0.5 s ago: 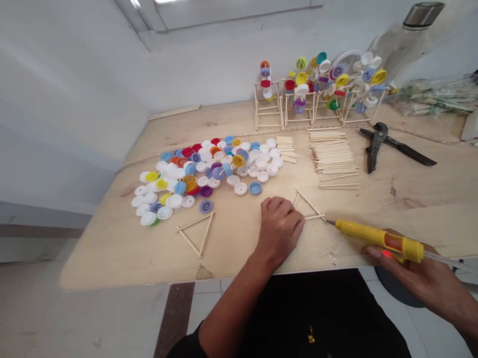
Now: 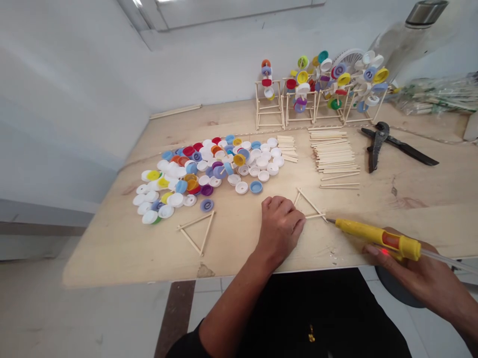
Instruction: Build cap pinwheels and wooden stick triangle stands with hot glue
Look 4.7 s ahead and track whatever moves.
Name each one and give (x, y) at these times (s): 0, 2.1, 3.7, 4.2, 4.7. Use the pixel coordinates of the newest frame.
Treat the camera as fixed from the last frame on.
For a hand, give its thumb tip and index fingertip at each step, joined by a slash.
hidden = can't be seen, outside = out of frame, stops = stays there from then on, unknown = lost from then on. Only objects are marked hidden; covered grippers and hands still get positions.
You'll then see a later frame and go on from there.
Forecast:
yellow hot glue gun: (381, 239) (391, 236) hidden (347, 247) (328, 241)
left hand: (302, 217)/(303, 224) (303, 217)/(304, 224) (301, 212)/(301, 215) stops
right hand: (371, 248)/(371, 252) (374, 246)/(376, 243) unknown

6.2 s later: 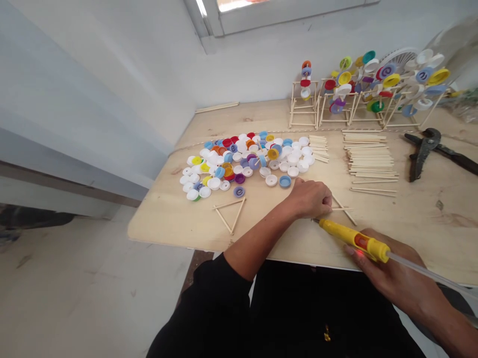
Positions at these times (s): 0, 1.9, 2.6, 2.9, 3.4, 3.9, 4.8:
yellow hot glue gun: (357, 241) hidden (442, 178) (447, 176) (449, 155) (466, 161) (467, 173)

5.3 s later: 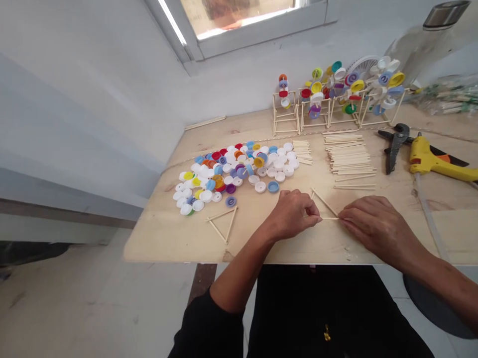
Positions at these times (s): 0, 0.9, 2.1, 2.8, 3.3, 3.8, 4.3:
thin wooden stick: (323, 219) (324, 232) (320, 219) stops
left hand: (318, 220)/(315, 223) (320, 234)/(317, 237) (295, 224)/(301, 222) stops
right hand: (344, 220)/(342, 222) (347, 234)/(343, 234) (344, 223)/(342, 224) stops

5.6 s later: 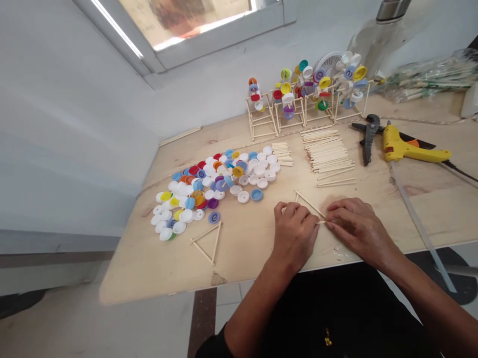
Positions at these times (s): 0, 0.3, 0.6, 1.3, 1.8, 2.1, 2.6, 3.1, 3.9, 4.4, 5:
thin wooden stick: (317, 223) (318, 222) (318, 221) (317, 221) (314, 221) (307, 222) stops
left hand: (318, 223)/(318, 226) (317, 223)/(317, 225) (317, 222)/(318, 225) (316, 222)/(317, 223) (313, 224)/(315, 220) (283, 229)/(289, 224) (280, 228)/(288, 228) (283, 226)/(289, 229) stops
right hand: (329, 222)/(328, 223) (338, 216)/(331, 210) (339, 216)/(325, 205) (339, 218)/(322, 207) (343, 221)/(328, 210) (346, 228)/(333, 219) (338, 228)/(330, 222) (336, 225)/(330, 222) stops

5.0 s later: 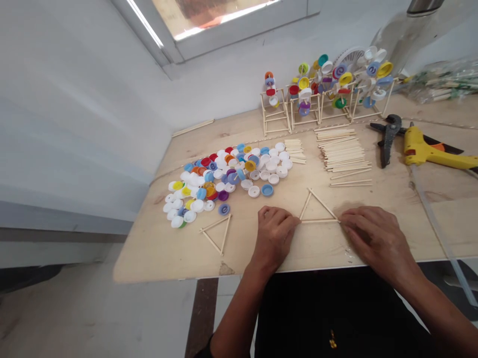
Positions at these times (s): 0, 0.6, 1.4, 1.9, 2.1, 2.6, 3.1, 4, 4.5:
wooden stick triangle frame: (316, 211) (315, 210) (315, 211) (315, 211) (315, 210) (317, 212) (317, 212) (319, 222) (320, 224)
thin wooden stick: (320, 221) (318, 221) (319, 221) (319, 221) (319, 221) (320, 222) (321, 222) (316, 234) (317, 236)
left hand: (294, 222)/(300, 227) (291, 224)/(298, 224) (292, 233)/(301, 224) (290, 233)/(301, 224) (290, 233)/(302, 224) (290, 222)/(297, 218) (306, 205)/(304, 209) (310, 208)/(312, 210) (305, 212)/(317, 209)
right hand: (347, 227)/(341, 224) (349, 227)/(343, 222) (351, 232)/(342, 225) (351, 230)/(341, 224) (350, 230)/(341, 224) (357, 229)/(349, 222) (358, 230)/(350, 222) stops

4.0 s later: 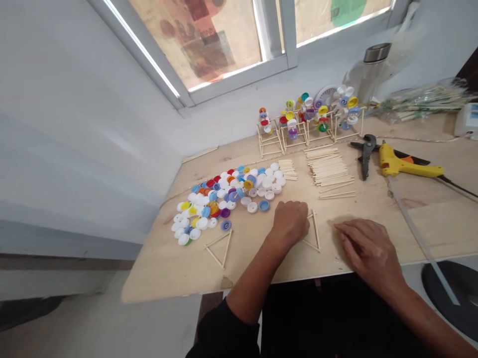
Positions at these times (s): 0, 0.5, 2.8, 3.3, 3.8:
wooden stick triangle frame: (308, 231) (309, 232) (255, 236) (256, 242) (254, 241)
thin wooden stick: (307, 243) (307, 243) (254, 246) (256, 251) (252, 250)
left hand: (301, 218)/(304, 221) (296, 222)/(307, 219) (256, 220)/(260, 222) (259, 219)/(263, 221) (256, 224)/(263, 226)

